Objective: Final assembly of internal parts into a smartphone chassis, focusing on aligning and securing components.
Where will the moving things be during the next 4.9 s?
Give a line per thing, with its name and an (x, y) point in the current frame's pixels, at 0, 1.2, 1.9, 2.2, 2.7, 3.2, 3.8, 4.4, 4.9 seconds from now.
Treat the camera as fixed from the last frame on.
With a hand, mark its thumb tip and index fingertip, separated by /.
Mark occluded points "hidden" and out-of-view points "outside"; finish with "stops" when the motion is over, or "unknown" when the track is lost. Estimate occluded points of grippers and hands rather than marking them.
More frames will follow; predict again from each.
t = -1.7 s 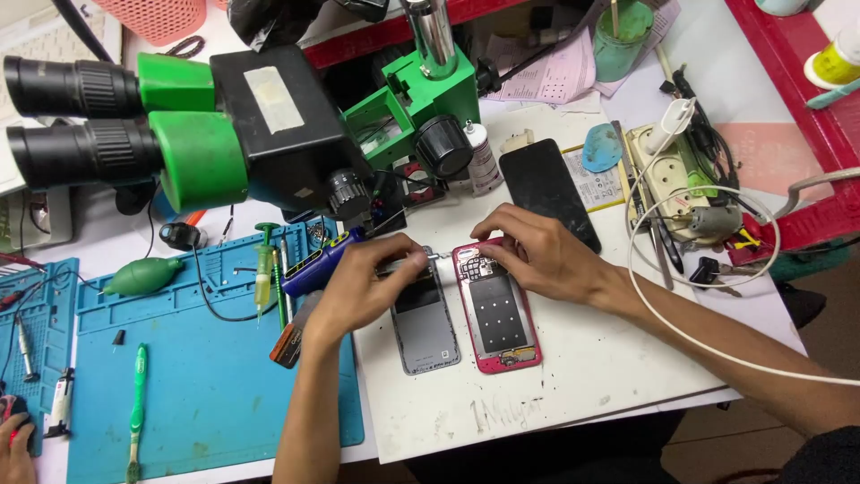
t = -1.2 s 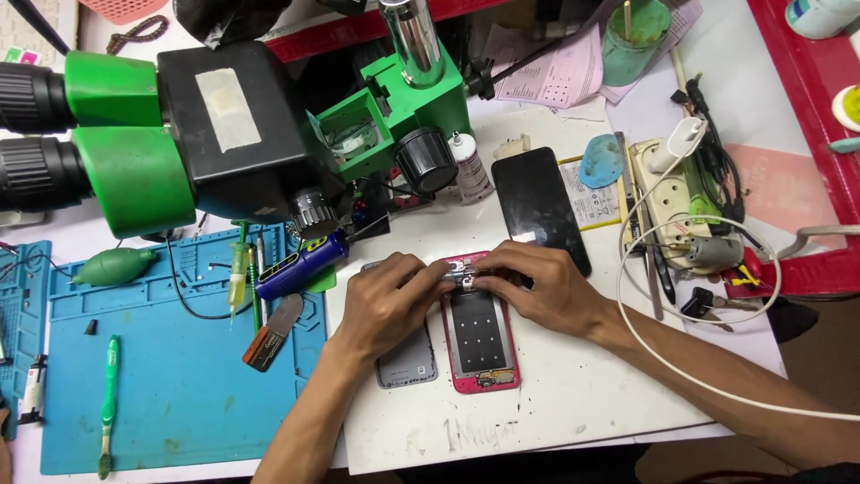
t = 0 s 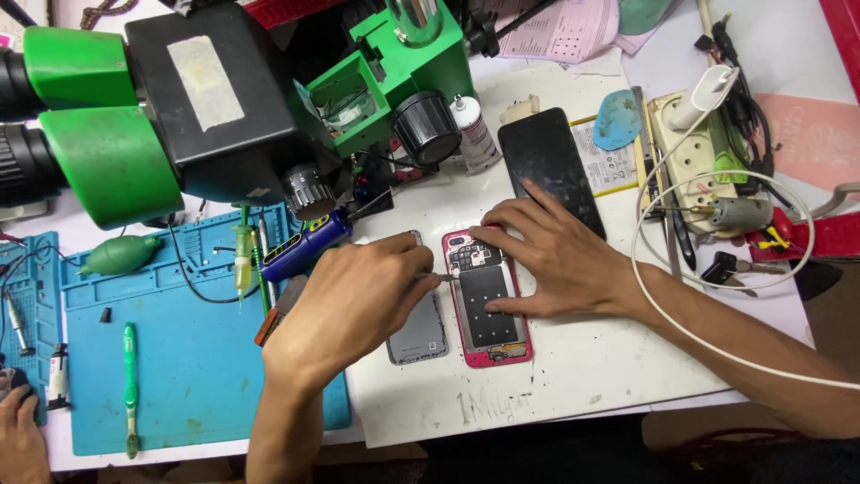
left hand: (422, 282)/(423, 282) (454, 267)/(458, 275) (455, 265)/(462, 273) (454, 262)/(463, 270) (458, 270)/(477, 272) (463, 258)/(489, 250) (455, 266)/(497, 247) (457, 266)/(492, 252) (458, 269)/(482, 244)
right hand: (486, 306)/(478, 238) (486, 317)/(479, 240) (486, 317)/(478, 242) (486, 317)/(477, 240) (487, 318)/(479, 244) (483, 315)/(490, 248) (481, 310)/(505, 256) (481, 312)/(491, 246) (491, 267)/(508, 257)

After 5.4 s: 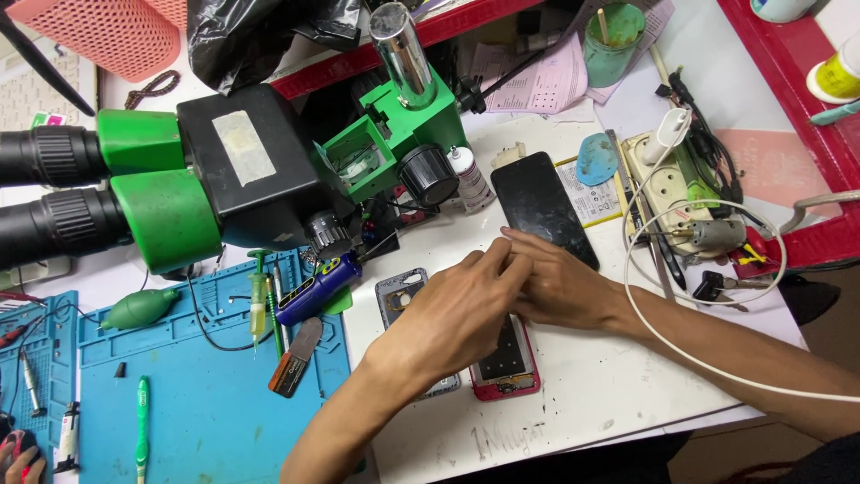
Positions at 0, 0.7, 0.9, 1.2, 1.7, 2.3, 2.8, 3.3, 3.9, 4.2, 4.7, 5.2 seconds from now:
left hand: (474, 306)/(513, 274) (454, 299)/(486, 273) (458, 311)/(488, 273) (472, 308)/(494, 284) (465, 320)/(495, 280) (462, 311)/(491, 296) (466, 306)/(496, 284) (457, 314)/(491, 291) (460, 315)/(488, 283) (443, 310)/(473, 282) (446, 317)/(487, 284) (446, 307)/(484, 274)

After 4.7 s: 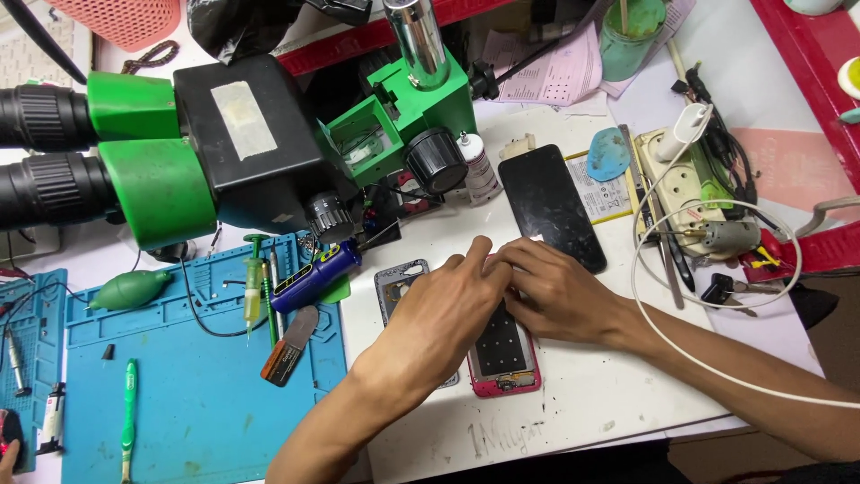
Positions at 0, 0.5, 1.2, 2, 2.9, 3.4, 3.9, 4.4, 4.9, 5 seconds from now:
thin metal tweezers: hidden hidden hidden hidden (448, 277) (448, 284) (446, 282) (434, 283) (406, 283) (412, 279)
left hand: (447, 311)/(491, 278) (447, 301)/(488, 268) (463, 295)/(471, 278) (434, 276)/(454, 268) (438, 280)/(439, 270) (444, 287)/(449, 277) (438, 281)/(443, 272) (427, 282)/(431, 271) (430, 285)/(424, 279) (430, 281)/(431, 272)
right hand: (501, 290)/(510, 296) (501, 290)/(506, 297) (501, 290)/(504, 295) (494, 282)/(493, 278) (493, 274)/(489, 273) (487, 278)/(483, 277) (487, 286)/(483, 277) (485, 287)/(482, 274) (488, 294)/(489, 281) (488, 298)/(490, 283)

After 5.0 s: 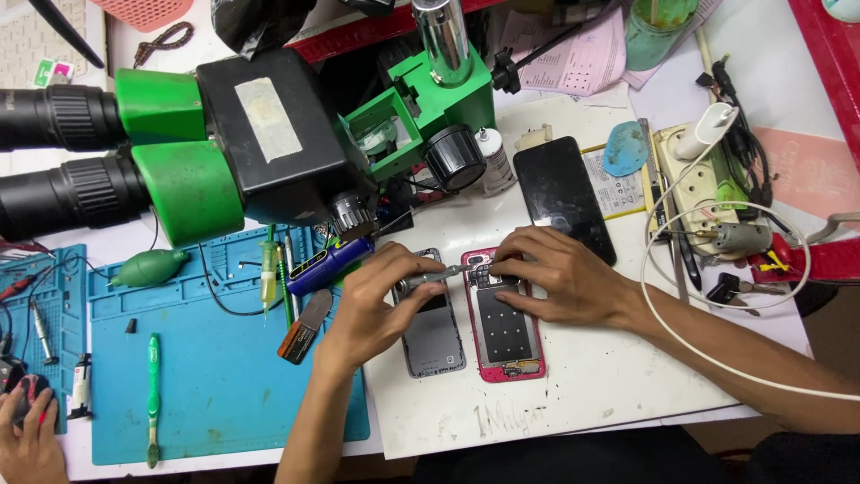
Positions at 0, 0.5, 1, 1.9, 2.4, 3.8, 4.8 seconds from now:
thin metal tweezers: (429, 277) (461, 261) (469, 263) (483, 266) hidden hidden hidden
left hand: (446, 279)/(447, 270) (459, 264)/(451, 270) (466, 270)/(451, 279) (453, 274)/(464, 276) (461, 274)/(466, 272) (444, 282)/(470, 269) (465, 288)/(463, 268)
right hand: (499, 292)/(501, 277) (499, 321)/(497, 276) (497, 322)/(494, 274) (496, 320)/(495, 274) (497, 324)/(498, 277) (494, 322)/(495, 291) (492, 316)/(498, 293)

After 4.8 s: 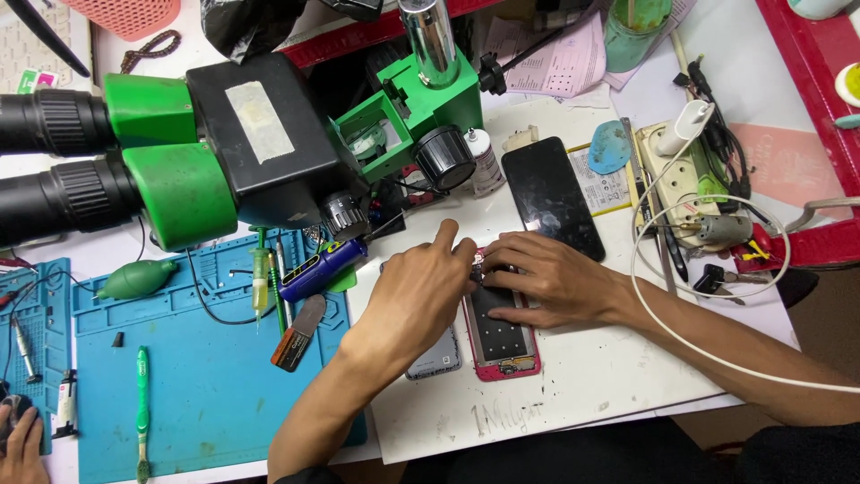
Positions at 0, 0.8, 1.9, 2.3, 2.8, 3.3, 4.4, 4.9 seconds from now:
red smartphone chassis: (500, 313) (500, 311) (494, 289) (496, 294) stops
left hand: (459, 286)/(456, 265) (436, 276)/(449, 274) (437, 262)/(440, 258) (438, 264)/(449, 255) (435, 267)/(452, 254) (427, 269)/(445, 261) (436, 266)/(460, 256) (441, 265)/(440, 264)
right hand: (487, 312)/(491, 289) (501, 398)/(485, 343) (498, 353)/(478, 292) (490, 338)/(472, 248) (494, 340)/(474, 253) (493, 341)/(473, 254) (494, 266)/(500, 263) (490, 275)/(492, 260)

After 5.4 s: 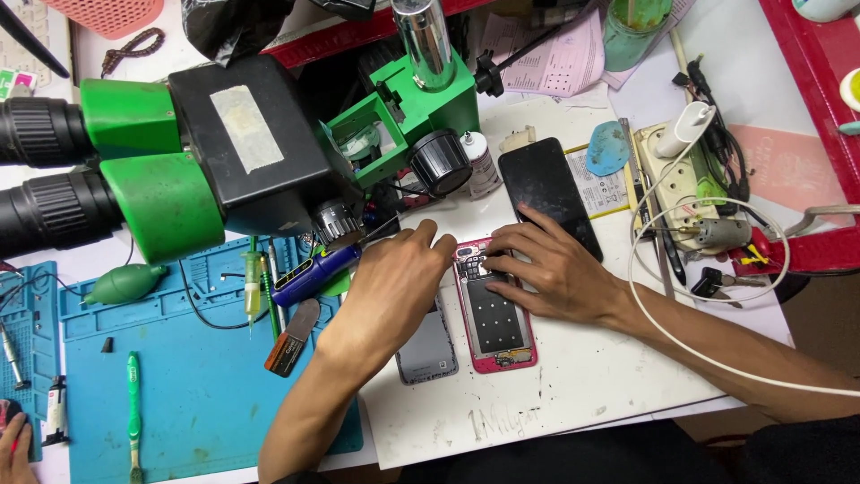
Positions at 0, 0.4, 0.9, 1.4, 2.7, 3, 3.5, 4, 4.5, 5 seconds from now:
left hand: (445, 262)/(437, 263) (433, 262)/(439, 261) (431, 266)/(450, 264) (450, 255)/(447, 256) (456, 259)/(445, 256) (445, 267)/(454, 250) (438, 264)/(465, 249) (446, 260)/(453, 247) (449, 268)/(447, 257) (440, 270)/(447, 256)

